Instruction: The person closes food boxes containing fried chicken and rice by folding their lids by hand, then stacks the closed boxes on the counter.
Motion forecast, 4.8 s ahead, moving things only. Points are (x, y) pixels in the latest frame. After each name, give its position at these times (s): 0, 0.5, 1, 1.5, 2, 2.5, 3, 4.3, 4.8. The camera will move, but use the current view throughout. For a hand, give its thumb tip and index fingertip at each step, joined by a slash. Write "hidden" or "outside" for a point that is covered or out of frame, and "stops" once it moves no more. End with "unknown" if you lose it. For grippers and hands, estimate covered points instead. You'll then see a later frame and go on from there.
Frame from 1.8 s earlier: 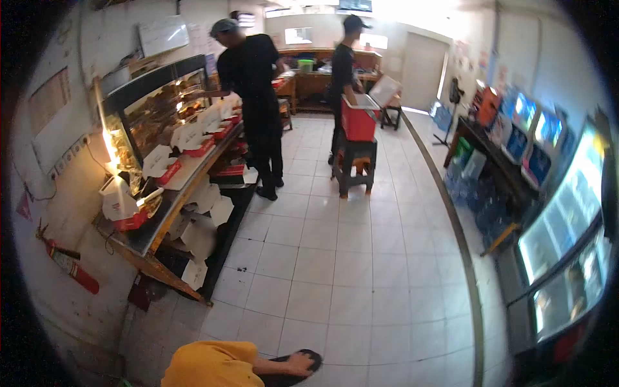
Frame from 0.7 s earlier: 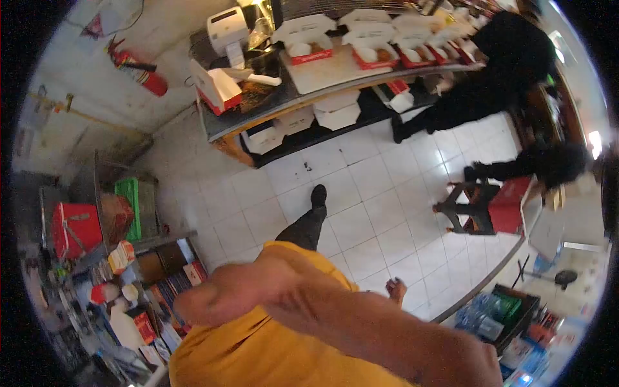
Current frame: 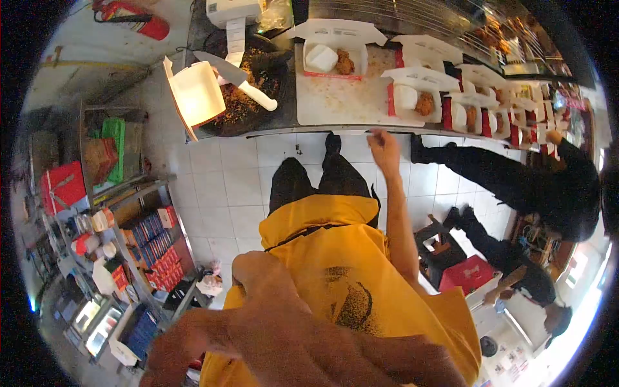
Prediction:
red and white chicken box: (333, 58) (332, 59) (332, 56) (341, 106) (349, 98) (344, 103) (343, 106) (345, 105) (324, 60)
left hand: (199, 386)/outside (171, 65)/(199, 32) (310, 66)/(301, 66) (310, 122)/(308, 120) (300, 89)/(304, 78) (310, 101)/(307, 92) (315, 105)/(309, 101) (323, 128)/(333, 104) (332, 95)/(337, 83)
right hand: (368, 138)/(371, 132) (355, 77)/(365, 68) (360, 73)/(364, 68) (369, 119)/(371, 111) (393, 88)/(394, 78) (378, 115)/(381, 103) (370, 110)/(369, 109) (369, 130)/(363, 113) (398, 107)/(397, 93)

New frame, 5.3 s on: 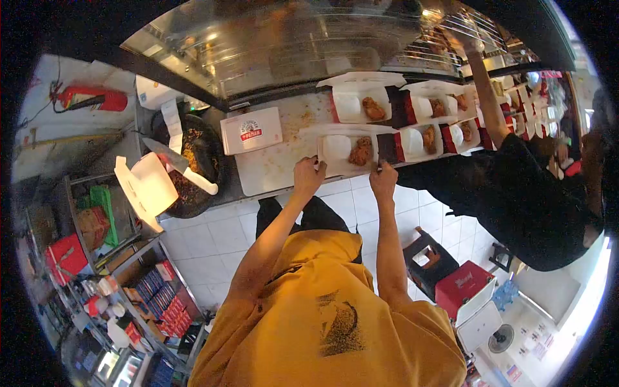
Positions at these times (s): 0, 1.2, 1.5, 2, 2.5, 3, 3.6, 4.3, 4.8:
red and white chicken box: (348, 152) (292, 168) (290, 167) (290, 168) (291, 168) (292, 168) (292, 167) (243, 127) (246, 126)
left hand: (322, 163)/(318, 163) (259, 180)/(255, 177) (259, 182)/(259, 177) (275, 176)/(260, 157) (275, 195)/(269, 157) (278, 189)/(277, 174) (274, 196)/(278, 178) (225, 166)/(226, 146) (312, 157)/(309, 148)
right hand: (376, 166)/(377, 162) (332, 167)/(329, 153) (327, 167)/(322, 155) (308, 164)/(308, 141) (318, 181)/(299, 159) (316, 183)/(310, 171) (322, 181)/(317, 169) (272, 138)/(269, 128) (374, 124)/(384, 115)

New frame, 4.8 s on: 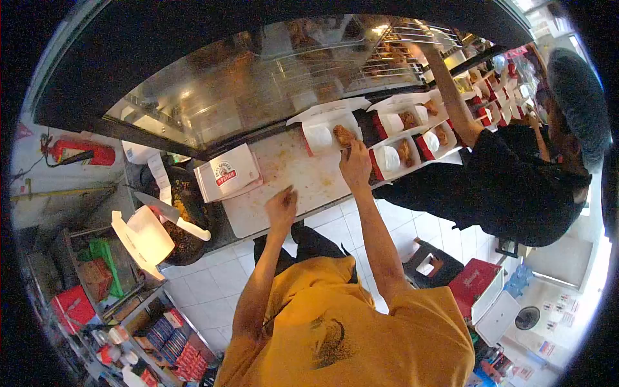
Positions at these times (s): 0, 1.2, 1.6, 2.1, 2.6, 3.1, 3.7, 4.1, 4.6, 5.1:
red and white chicken box: (331, 133) (279, 210) (281, 210) (283, 211) (284, 211) (282, 212) (286, 206) (286, 207) (269, 210) (219, 169)
left hand: (292, 193)/(288, 185) (240, 224)/(228, 215) (254, 227)/(250, 222) (260, 227)/(253, 219) (265, 222)/(255, 213) (274, 237)/(260, 204) (275, 231)/(271, 219) (274, 238)/(274, 224) (248, 252)/(250, 232) (221, 221)/(216, 210)
right hand: (346, 151)/(353, 140) (320, 183)/(325, 168) (321, 196)/(316, 189) (317, 204)/(310, 193) (304, 201)/(303, 185) (308, 221)/(286, 201) (310, 218)/(304, 208) (318, 217)/(304, 209) (310, 225)/(293, 216) (351, 169)/(355, 160)

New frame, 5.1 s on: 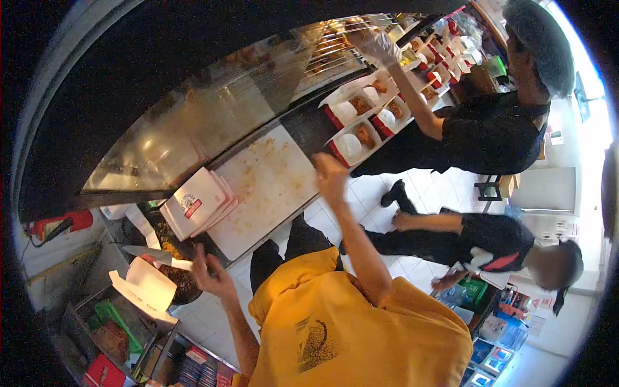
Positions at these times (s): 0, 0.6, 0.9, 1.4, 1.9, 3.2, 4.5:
left hand: (213, 252)/(205, 243) (329, 159)/(324, 165) (318, 143)/(310, 140) (321, 156)/(318, 152) (324, 154)/(321, 154) (346, 163)/(332, 135) (336, 173)/(339, 151)
right hand: (317, 168)/(318, 159) (367, 146)/(366, 140) (379, 127)/(381, 118) (370, 146)/(368, 139) (369, 140)/(364, 144) (360, 159)/(356, 132) (371, 162)/(368, 153)

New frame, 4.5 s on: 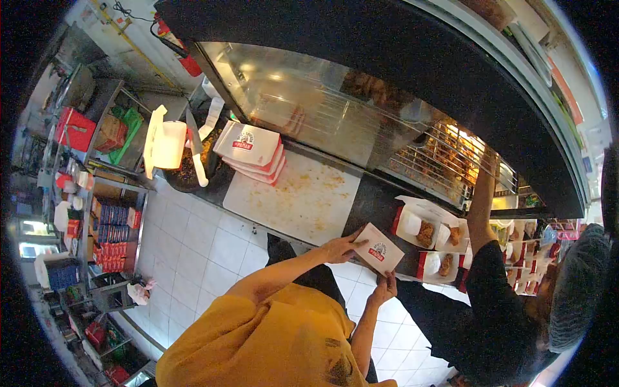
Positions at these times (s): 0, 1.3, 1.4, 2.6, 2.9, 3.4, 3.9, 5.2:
red and white chicken box: (378, 250) (244, 139) stops
red and white chicken box: (418, 226) (418, 226) (418, 226) (381, 243) (380, 243) (385, 246) (379, 243) (377, 238)
left hand: (351, 252)/(371, 241) (211, 151)/(207, 138) (231, 165)/(228, 153) (358, 238)/(354, 233) (361, 226)/(356, 226) (367, 228)/(366, 223) (361, 233)/(364, 224) (366, 223)/(370, 218)
right hand: (383, 277)/(389, 268) (306, 208)/(312, 190) (347, 237)/(354, 228) (395, 260)/(393, 262) (398, 258)/(401, 260) (409, 263)/(414, 260) (399, 261)/(403, 256) (394, 249)/(392, 252)

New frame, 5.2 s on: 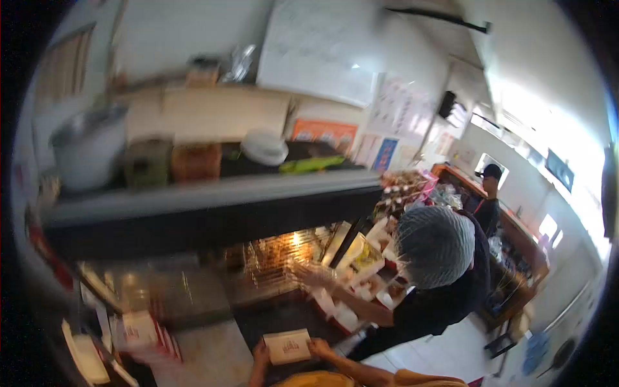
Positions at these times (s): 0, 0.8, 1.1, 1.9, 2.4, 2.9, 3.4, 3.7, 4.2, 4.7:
red and white chicken box: (287, 346) (286, 345) (286, 345) (287, 343) (283, 341) (165, 335) (125, 328) (125, 328) hidden hidden
red and white chicken box: (351, 316) (351, 316) (351, 316) (351, 316) (351, 316) (351, 316) (351, 316) (350, 315) (292, 343) (300, 337)
left hand: (266, 343)/(266, 338) (280, 362)/(271, 334) (276, 360)/(271, 333) (270, 359)/(271, 345) (269, 362)/(273, 344) (150, 361)/(144, 348) (115, 345)/(106, 338) (154, 347)/(143, 339) (274, 347)/(269, 347) (261, 337)/(255, 325)
right hand: (304, 341)/(307, 344) (300, 357)/(291, 332) (305, 355)/(290, 333) (309, 353)/(306, 347) (299, 350)/(296, 340) (188, 350)/(174, 329) (251, 355)/(246, 345) (340, 333)/(342, 328) (326, 338)/(333, 332) (325, 332)/(331, 320)

